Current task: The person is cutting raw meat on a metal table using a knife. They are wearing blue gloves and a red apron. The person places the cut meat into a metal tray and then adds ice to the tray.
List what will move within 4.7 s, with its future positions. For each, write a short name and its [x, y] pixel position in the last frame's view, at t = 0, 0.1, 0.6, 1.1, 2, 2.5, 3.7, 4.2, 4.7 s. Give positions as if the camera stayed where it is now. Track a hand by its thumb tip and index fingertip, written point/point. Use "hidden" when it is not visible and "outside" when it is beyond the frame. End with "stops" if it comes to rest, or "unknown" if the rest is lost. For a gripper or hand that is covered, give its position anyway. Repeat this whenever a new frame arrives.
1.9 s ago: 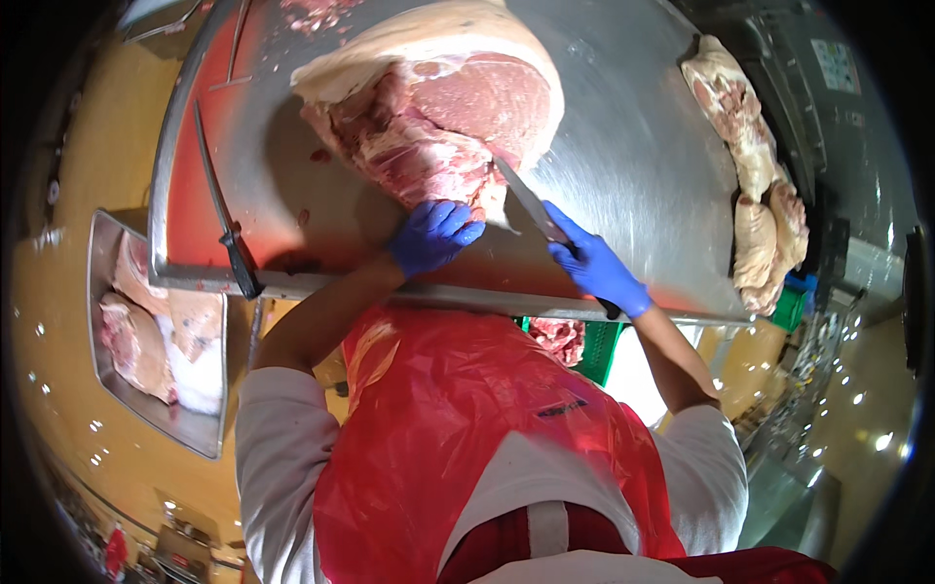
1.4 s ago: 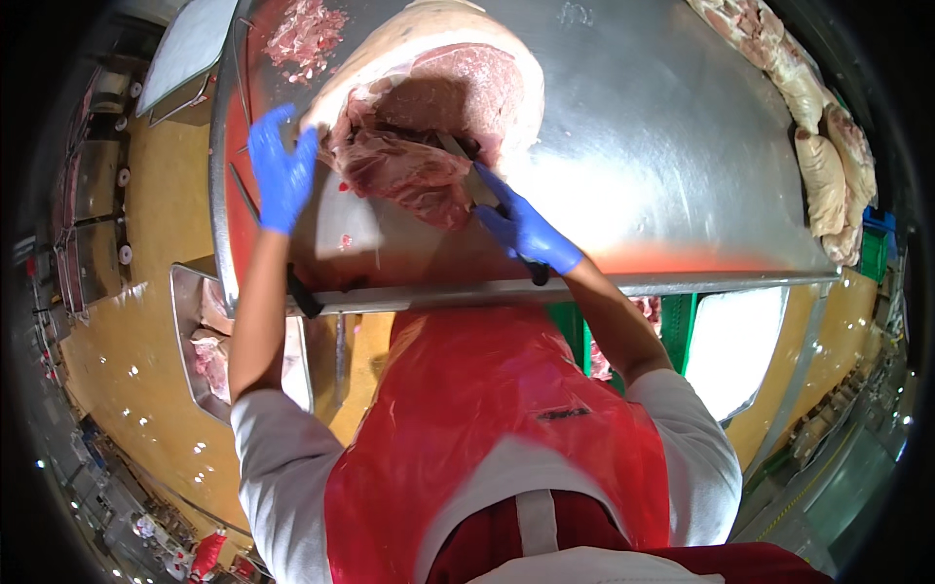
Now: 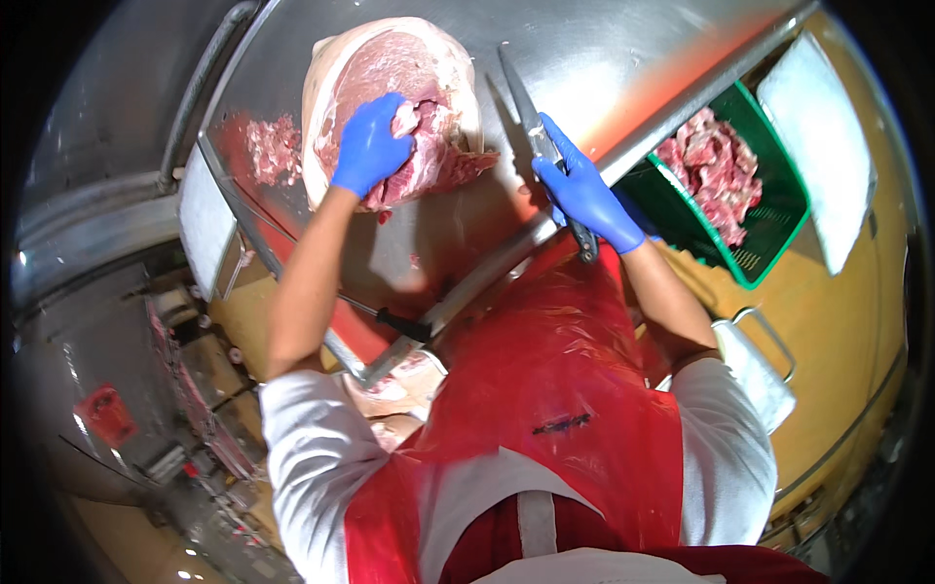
black-handled knife: [546, 150] [529, 187] [408, 240] [444, 274] [444, 233] [433, 235] [419, 199] [402, 212] [437, 218]
large skin-on pork leg: [392, 109] [386, 112] [388, 119] [384, 124] [383, 128] [382, 134] [376, 127] stops
meaty pork bone: [409, 146] [397, 146] [366, 148] [351, 157] [351, 202] [355, 226] [406, 241] [410, 235] [415, 278]
left hand: [409, 128]/[408, 106] [399, 130]/[390, 104] [380, 129]/[379, 99] [355, 142]/[354, 116] [358, 213]/[350, 199] [364, 229]/[353, 231] [413, 248]/[397, 243] [388, 227]/[388, 224] [385, 282]/[396, 260]
right hand: [539, 165]/[543, 122] [523, 203]/[515, 159] [394, 225]/[398, 179] [439, 280]/[430, 234] [462, 246]/[434, 209] [462, 246]/[429, 209] [411, 218]/[377, 185] [433, 216]/[386, 195] [442, 228]/[410, 195]

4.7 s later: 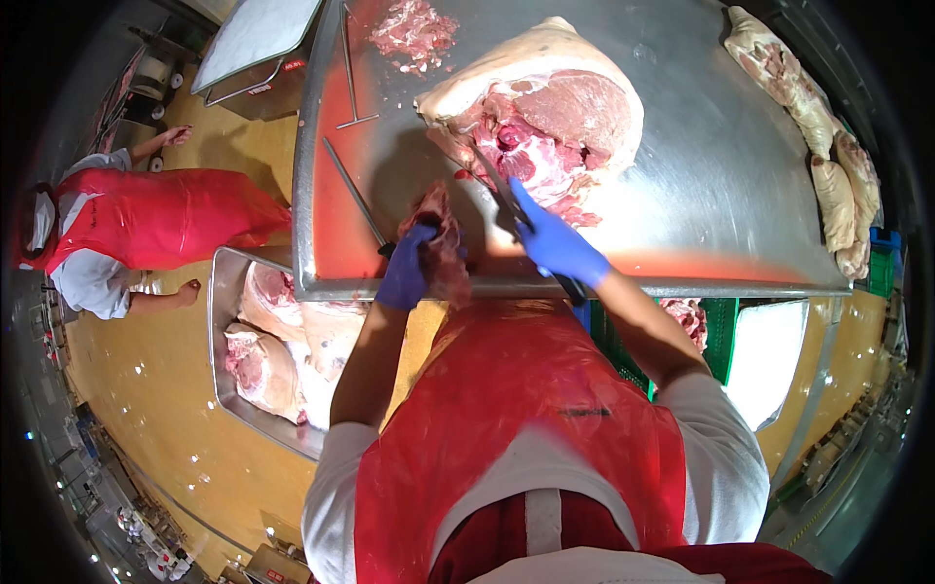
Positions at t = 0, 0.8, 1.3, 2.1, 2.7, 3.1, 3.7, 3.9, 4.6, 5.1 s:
black-handled knife: [523, 219] [741, 353] [692, 250] [679, 190] stops
large skin-on pork leg: [538, 114] [538, 114] [538, 114] [543, 119] [580, 113] [567, 159] [564, 227] [547, 237] [478, 230] [502, 226]
meaty pork bone: [441, 241] [743, 299] hidden hidden hidden hidden hidden hidden hidden hidden
left hand: [430, 227]/[446, 216] [738, 323]/[741, 316] [595, 286]/[591, 283] [554, 16]/[549, 13] [584, 39]/[585, 37] [647, 90]/[639, 50] [616, 319]/[602, 293] [570, 337]/[521, 319] [489, 314]/[436, 217] [510, 295]/[429, 236]
right hand: [524, 230]/[518, 183] [736, 351]/[727, 358] [696, 248]/[693, 244] [640, 166]/[610, 156] [639, 159]/[608, 164] [625, 172]/[600, 172] [595, 174]/[569, 177] [587, 177]/[561, 180] [485, 150]/[468, 152] [483, 143]/[462, 139]

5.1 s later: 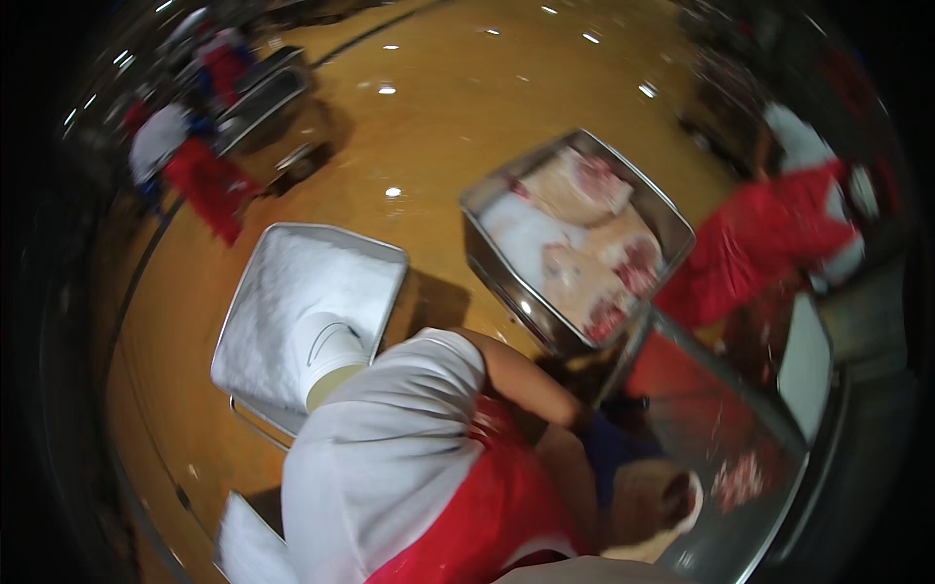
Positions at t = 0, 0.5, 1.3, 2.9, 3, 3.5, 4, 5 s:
large skin-on pork leg: [614, 496] [624, 448] [536, 227] [527, 214] stops
left hand: [613, 505]/[673, 472] [573, 418]/[612, 396] [479, 248]/[477, 260] [482, 288]/[491, 274] [476, 280]/[488, 261] [463, 276]/[473, 253] [475, 283]/[488, 275] [466, 310]/[462, 299]
right hand: [658, 503]/[662, 486] [637, 546]/[657, 523] [568, 255]/[574, 262] [551, 304]/[563, 302] [545, 317]/[560, 311] [551, 352]/[550, 356] [558, 351]/[563, 350] [560, 306]/[571, 301]

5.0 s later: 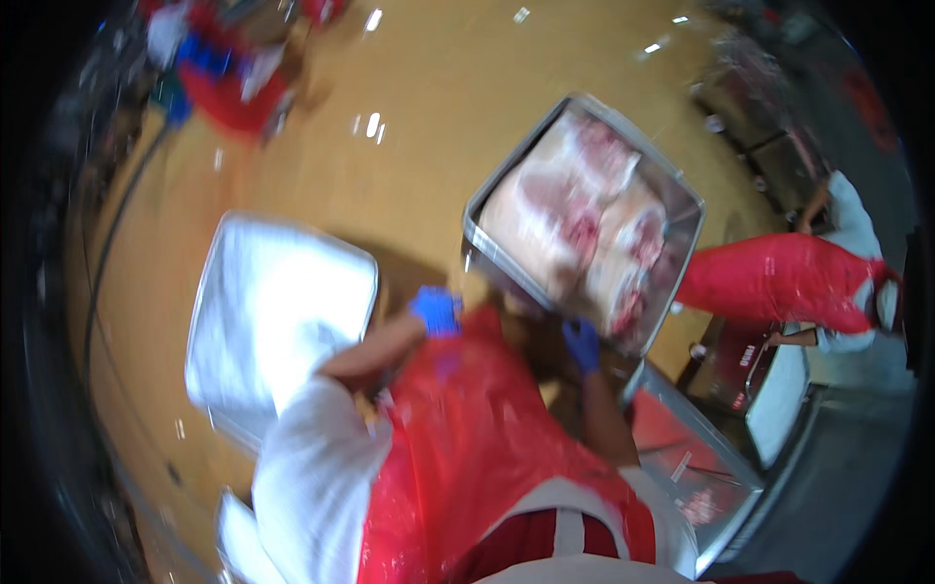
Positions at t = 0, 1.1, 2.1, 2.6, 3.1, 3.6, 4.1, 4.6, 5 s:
steel meat tub on wheels: [584, 226] [526, 183] stops
white plastic bucket: hidden [302, 357] [299, 377] [243, 368] [272, 376] [205, 335] [239, 349] [258, 311] [316, 371]
left hand: [457, 327]/[453, 309] [322, 348]/[328, 349] [277, 394]/[279, 397] [235, 400]/[229, 397] [267, 413]/[272, 402] [226, 390]/[227, 379] [260, 401]/[265, 389] [288, 367]/[295, 348] [325, 407]/[342, 396]
right hand: [562, 320]/[573, 313] [429, 331]/[443, 317] [317, 302]/[318, 291] [264, 328]/[253, 290] [262, 342]/[246, 316] [217, 361]/[202, 357] [249, 366]/[245, 361] [258, 344]/[250, 342] [291, 362]/[280, 349]

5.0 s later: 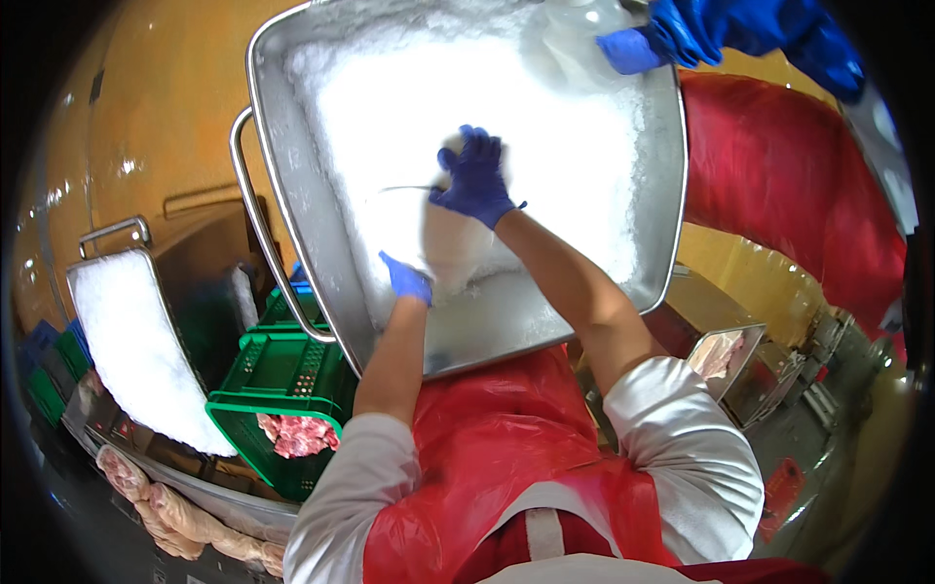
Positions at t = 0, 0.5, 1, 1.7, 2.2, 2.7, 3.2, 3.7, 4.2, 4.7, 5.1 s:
white plastic bucket: [435, 216] [447, 244] [464, 350] [691, 446] [705, 480] [700, 517] [680, 474] [667, 466] [638, 465] [536, 399] [410, 237]
left hand: [380, 248]/[400, 243] [448, 254]/[443, 242] [589, 461]/[569, 409] [698, 525]/[725, 489] [713, 516]/[728, 489] [685, 493]/[688, 483] [681, 470]/[686, 448] [664, 480]/[678, 451] [598, 468]/[608, 423] [418, 398]/[429, 371] [370, 273]/[383, 272]
right hand: [440, 189]/[449, 157] [486, 168]/[499, 157] [567, 231]/[567, 214] [707, 424]/[701, 415] [700, 506]/[691, 512] [706, 532]/[707, 548] [672, 490]/[678, 501] [665, 473]/[672, 478] [667, 468]/[691, 468] [557, 479]/[602, 486] [426, 267]/[430, 236]

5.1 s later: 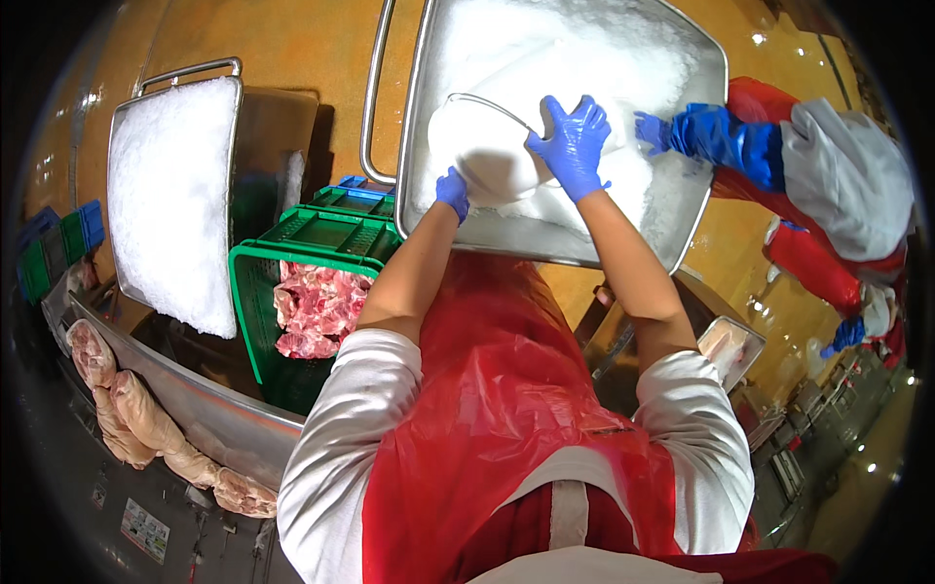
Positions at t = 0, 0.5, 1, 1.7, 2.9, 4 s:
white plastic bucket: [511, 128] [499, 155] [553, 131] [690, 363] [676, 484] outside
left hand: [450, 165]/[458, 173] [504, 167]/[488, 161] [699, 258]/[710, 201] [704, 455]/[751, 424] [689, 469]/[698, 464] unknown
right hand: [537, 136]/[551, 109] [570, 128]/[588, 112] [641, 147]/[623, 137] [688, 391]/[687, 382] [678, 525]/[681, 540] [393, 425]/[379, 326]

